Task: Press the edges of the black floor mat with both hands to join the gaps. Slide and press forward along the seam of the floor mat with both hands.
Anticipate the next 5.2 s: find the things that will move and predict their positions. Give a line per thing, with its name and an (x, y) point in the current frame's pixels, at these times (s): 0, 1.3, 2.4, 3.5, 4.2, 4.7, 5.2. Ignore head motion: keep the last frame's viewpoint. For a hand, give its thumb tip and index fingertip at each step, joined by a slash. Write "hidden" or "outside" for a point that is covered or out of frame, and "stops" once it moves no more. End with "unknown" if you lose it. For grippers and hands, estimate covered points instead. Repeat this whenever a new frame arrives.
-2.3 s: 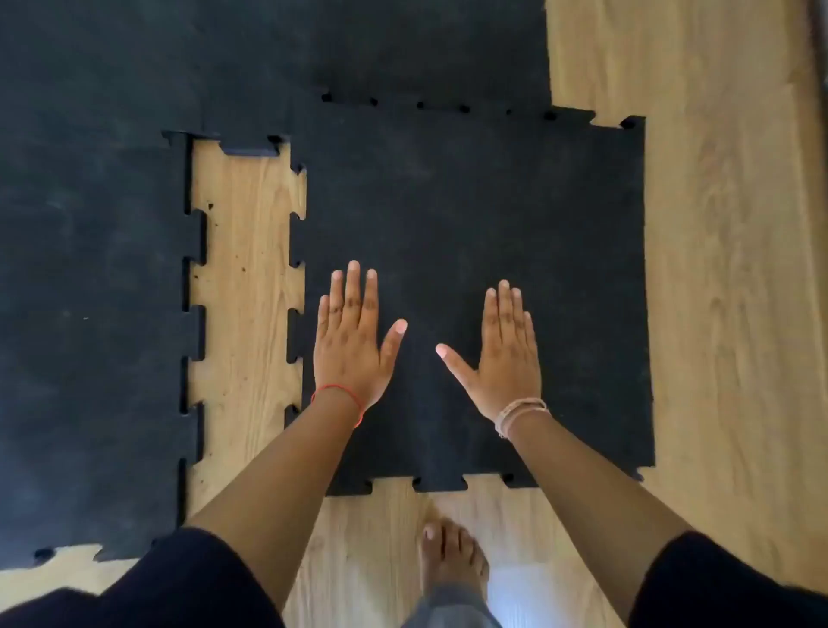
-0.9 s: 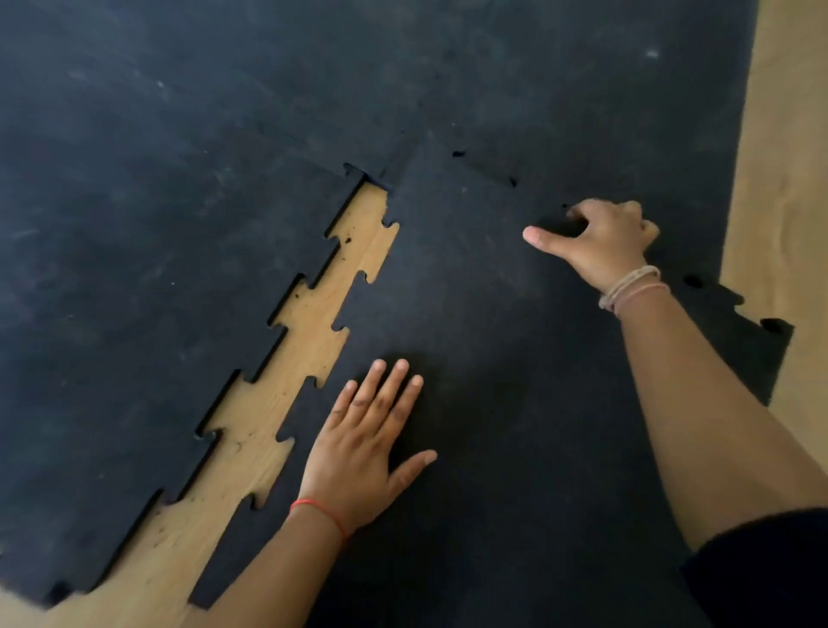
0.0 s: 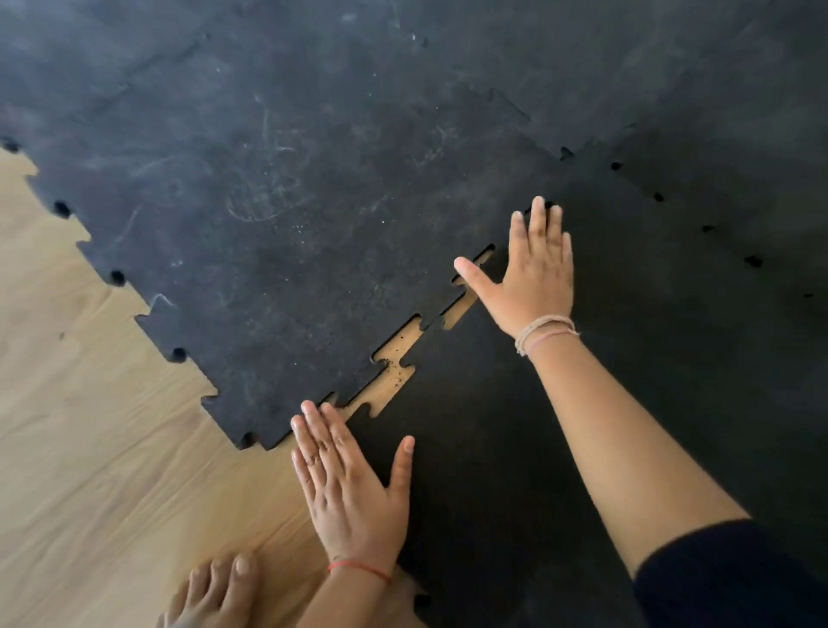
black interlocking floor mat tile: (634, 460) (605, 429) (604, 427) (586, 423) (600, 426) (590, 467) (584, 479)
left hand: (412, 441)/(318, 405) (445, 440)/(389, 386) (440, 398)/(385, 336) (377, 438)/(309, 403) (374, 436)/(308, 398) (378, 445)/(329, 396) (374, 461)/(349, 404)
right hand: (463, 257)/(528, 204) (462, 249)/(515, 215) (525, 179)/(607, 149) (386, 404)/(411, 332) (385, 403)/(406, 325) (401, 394)/(415, 324) (399, 405)/(403, 324)

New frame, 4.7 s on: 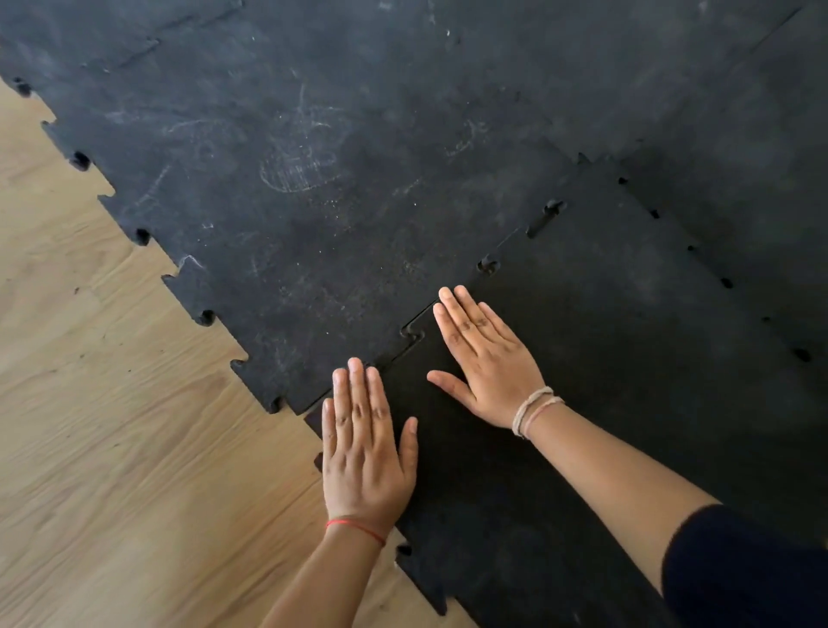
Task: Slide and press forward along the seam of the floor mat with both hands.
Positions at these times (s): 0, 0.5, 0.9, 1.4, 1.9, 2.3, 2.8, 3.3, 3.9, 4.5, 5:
black interlocking floor mat tile: (608, 434) (604, 444) (608, 444) (603, 446) (606, 445) (598, 437) (593, 425) (602, 448) (584, 451) (579, 427) (581, 416)
left hand: (409, 413)/(362, 365) (406, 428)/(381, 374) (406, 426)/(382, 372) (408, 413)/(367, 366) (393, 424)/(355, 375) (449, 389)/(396, 339) (486, 335)/(444, 284) (445, 395)/(402, 343) (411, 435)/(365, 384) (484, 345)/(462, 284) (499, 333)/(475, 272)
right hand: (429, 368)/(444, 303) (431, 376)/(436, 301) (410, 383)/(426, 296) (424, 376)/(440, 310) (421, 394)/(437, 315) (467, 302)/(494, 247) (491, 263)/(497, 240) (449, 345)/(473, 293) (406, 404)/(428, 317) (474, 317)/(506, 246) (521, 304)/(538, 254)

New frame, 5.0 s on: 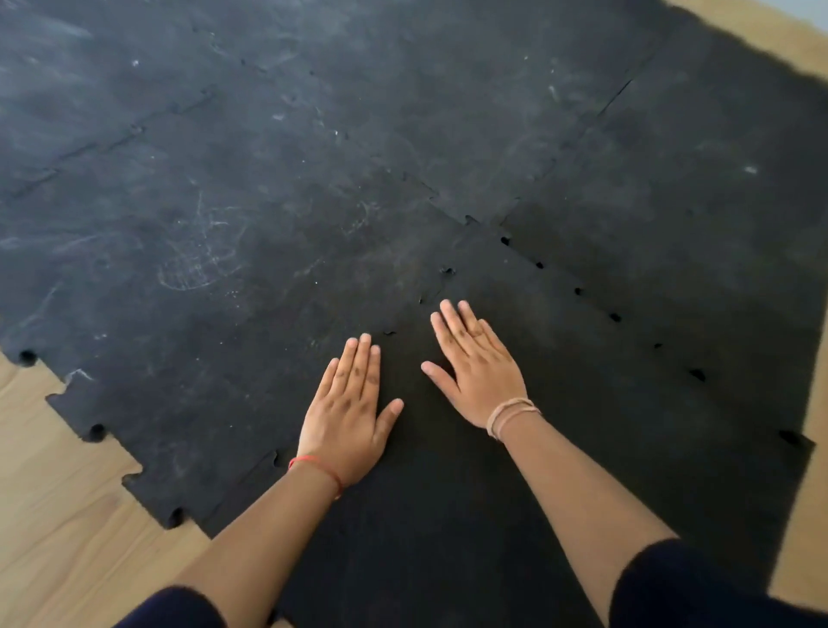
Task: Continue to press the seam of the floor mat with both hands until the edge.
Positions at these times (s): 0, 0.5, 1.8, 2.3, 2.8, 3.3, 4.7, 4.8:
black interlocking floor mat tile: (498, 466) (496, 434) (500, 432) (508, 405) (514, 420) (518, 423) (527, 421) (522, 425)
left hand: (401, 395)/(373, 338) (429, 357)/(417, 308) (435, 338)/(421, 290) (496, 274)/(497, 237) (490, 262)/(494, 227) (517, 258)/(505, 217) (496, 288)/(488, 247) (498, 282)/(488, 245)
right hand: (426, 362)/(437, 310) (429, 305)/(453, 258) (450, 298)/(489, 253) (498, 282)/(520, 252) (501, 280)/(557, 253) (520, 281)/(576, 272) (511, 279)/(511, 259) (509, 285)/(512, 258)

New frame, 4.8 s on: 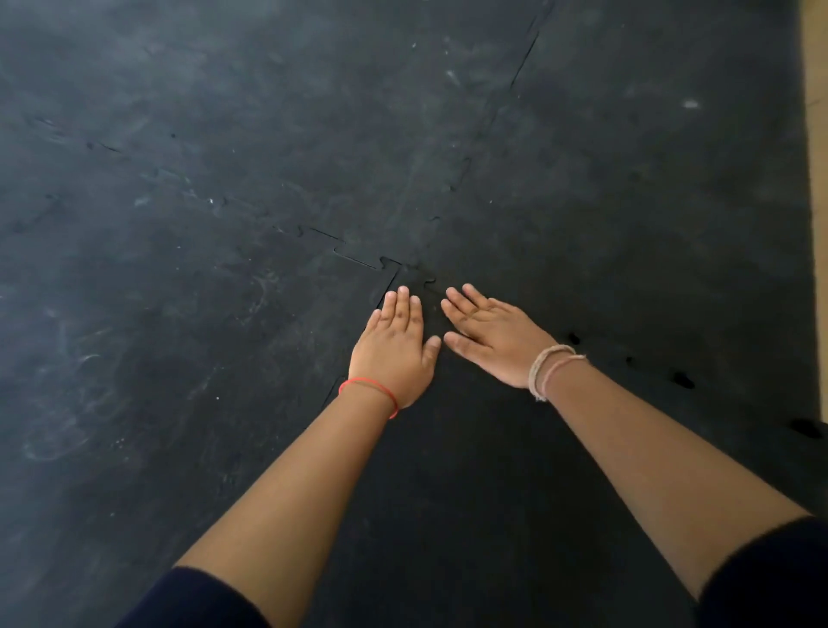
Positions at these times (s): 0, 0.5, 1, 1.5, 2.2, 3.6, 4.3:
black interlocking floor mat tile: (498, 499) (506, 497) (515, 487) (503, 507) (504, 510) (549, 495) (518, 524)
left hand: (433, 330)/(413, 287) (414, 302)/(413, 265) (485, 350)/(475, 300) (546, 369)/(529, 316) (608, 394)/(580, 334) (764, 474)/(731, 395) (618, 424)/(614, 366)
right hand: (445, 333)/(444, 294) (426, 342)/(422, 298) (485, 365)/(528, 321) (544, 420)/(600, 364) (613, 461)/(671, 407) (765, 451)/outside (683, 502)/(745, 468)

